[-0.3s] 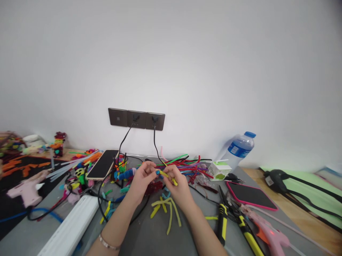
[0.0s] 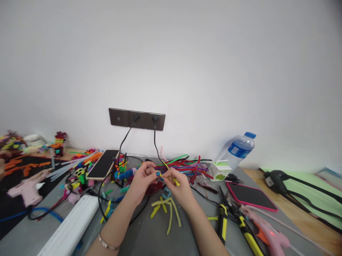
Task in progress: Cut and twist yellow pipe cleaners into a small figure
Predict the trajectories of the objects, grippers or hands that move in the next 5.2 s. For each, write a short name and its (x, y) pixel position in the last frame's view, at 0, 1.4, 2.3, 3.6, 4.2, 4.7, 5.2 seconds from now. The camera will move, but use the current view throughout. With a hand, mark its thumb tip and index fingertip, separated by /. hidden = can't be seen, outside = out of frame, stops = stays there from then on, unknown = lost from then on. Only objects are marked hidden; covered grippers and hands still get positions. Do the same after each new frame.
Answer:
short bright yellow pipe cleaner pieces: (170, 178) (172, 176) (168, 171) (162, 166) (158, 171) stops
left hand: (160, 171)/(155, 167) (163, 178)/(161, 177) (163, 174)/(162, 174) (159, 170)/(156, 168) (162, 174)/(161, 172) (161, 177)/(163, 173) (160, 175)/(161, 175)
right hand: (163, 178)/(164, 181) (165, 172)/(167, 176) (168, 169)/(166, 164) (170, 167)/(170, 167) (165, 170)/(163, 172) (166, 173)/(161, 169) (167, 174)/(163, 170)

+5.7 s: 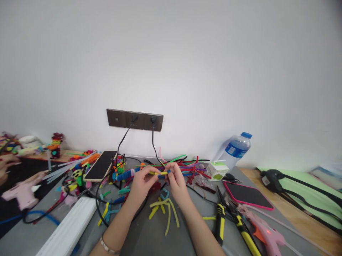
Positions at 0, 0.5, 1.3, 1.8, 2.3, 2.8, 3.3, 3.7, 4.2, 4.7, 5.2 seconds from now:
short bright yellow pipe cleaner pieces: (159, 174) (159, 171) (157, 175) (158, 176) (159, 176) (158, 174) (159, 173) (159, 170) (158, 171) (157, 172) (148, 166)
left hand: (158, 175)/(160, 174) (156, 173)/(159, 173) (159, 176)/(161, 177) (159, 176)/(162, 177) (160, 176)/(162, 177) (160, 175)/(161, 175) (160, 177)/(159, 176) (159, 174)/(159, 172) (161, 175)/(161, 172) (160, 173)/(158, 171) (149, 165)/(146, 169)
right hand: (167, 170)/(166, 169) (168, 169)/(167, 170) (165, 171)/(169, 170) (165, 171)/(166, 180) (168, 171)/(170, 184) (165, 172)/(168, 182) (169, 170)/(167, 176) (166, 170)/(166, 168) (164, 172)/(162, 171) (162, 175)/(162, 174) (149, 200)/(151, 200)

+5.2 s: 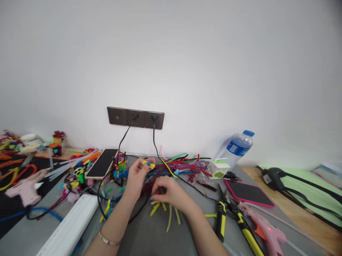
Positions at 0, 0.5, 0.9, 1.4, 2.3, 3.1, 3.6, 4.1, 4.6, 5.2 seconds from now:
short bright yellow pipe cleaner pieces: (149, 164) (152, 168) (152, 181) (157, 183) (149, 174) (147, 174) (147, 173) (141, 169) (139, 168) (144, 173)
long pale yellow pipe cleaners: (170, 209) (163, 202) (168, 191) (174, 176) (165, 178) (162, 173) (162, 173) (161, 167) (163, 166) (164, 165)
left hand: (150, 162)/(147, 167) (155, 165)/(155, 162) (156, 174)/(157, 174) (166, 188)/(169, 177) (159, 167)/(161, 172) (157, 169)/(161, 166) (156, 169)/(159, 168) (151, 164)/(148, 171) (149, 161)/(148, 165) (147, 160)/(153, 165)
right hand: (150, 198)/(153, 197) (158, 179)/(161, 183) (171, 165)/(172, 178) (176, 165)/(185, 173) (166, 168)/(166, 172) (163, 174)/(164, 177) (161, 174)/(163, 176) (171, 166)/(173, 167) (173, 169)/(172, 164) (177, 163)/(176, 166)

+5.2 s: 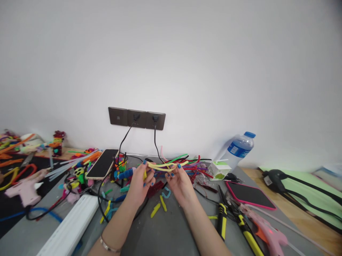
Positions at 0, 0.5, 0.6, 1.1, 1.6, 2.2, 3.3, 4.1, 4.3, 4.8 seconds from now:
short bright yellow pipe cleaner pieces: (145, 174) (153, 180) (154, 179) (154, 181) (151, 178) hidden hidden hidden hidden (154, 180)
long pale yellow pipe cleaners: (166, 166) (168, 183) (168, 183) (168, 185) (165, 180) (164, 163) (161, 160) (162, 182) (164, 181) (175, 170)
left hand: (148, 161)/(154, 166) (168, 176)/(161, 183) (167, 177)/(161, 183) (168, 177)/(162, 182) (163, 172)/(162, 178) (162, 171)/(155, 181) (156, 165)/(155, 172) (161, 174)/(166, 167) (163, 175)/(164, 165) (164, 179)/(166, 180)
right hand: (178, 164)/(177, 167) (166, 171)/(165, 171) (164, 171)/(165, 171) (163, 174)/(164, 176) (166, 172)/(165, 181) (180, 165)/(184, 177) (168, 168)/(167, 169) (162, 173)/(161, 173) (166, 169)/(165, 171) (177, 164)/(175, 164)

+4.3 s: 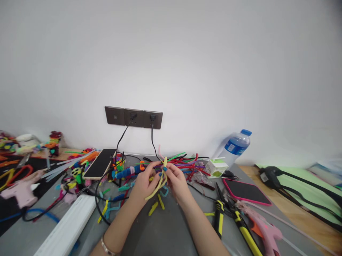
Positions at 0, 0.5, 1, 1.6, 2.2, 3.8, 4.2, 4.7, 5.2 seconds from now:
long pale yellow pipe cleaners: (161, 180) (172, 169) (171, 171) (174, 169) (172, 165) (172, 171) (172, 170) (174, 170) (176, 172)
left hand: (160, 173)/(162, 164) (162, 177)/(163, 178) (162, 180)/(164, 170) (167, 185)/(169, 181) (159, 172)/(160, 172) (165, 177)/(173, 184) (164, 176)/(164, 187) (163, 175)/(162, 187) (167, 183)/(171, 184)
right hand: (164, 167)/(162, 169) (175, 163)/(173, 162) (172, 163)/(172, 160) (172, 166)/(175, 163) (174, 162)/(171, 171) (174, 163)/(171, 168) (176, 163)/(171, 168) (184, 162)/(178, 165) (185, 163)/(179, 162)

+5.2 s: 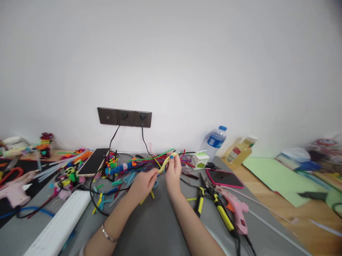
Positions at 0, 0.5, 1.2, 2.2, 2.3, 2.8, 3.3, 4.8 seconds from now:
long pale yellow pipe cleaners: (164, 164) (171, 172) (153, 181) (152, 181) (152, 181) (154, 182) (159, 187) (156, 183)
yellow and black pliers: (208, 198) (208, 198) (189, 197) (181, 196) (179, 196) (176, 203) (173, 209) (194, 201)
left hand: (156, 175)/(160, 175) (163, 186)/(166, 189) (148, 203)/(150, 205) (148, 199)/(150, 202) (148, 199)/(149, 202) (147, 201)/(152, 196) (147, 203)/(154, 198) (147, 201)/(152, 201)
right hand: (171, 156)/(166, 155) (189, 192)/(196, 180) (194, 215)/(195, 199) (196, 223)/(179, 203) (190, 213)/(177, 203) (189, 222)/(176, 217) (186, 225)/(171, 227) (192, 205)/(199, 204)

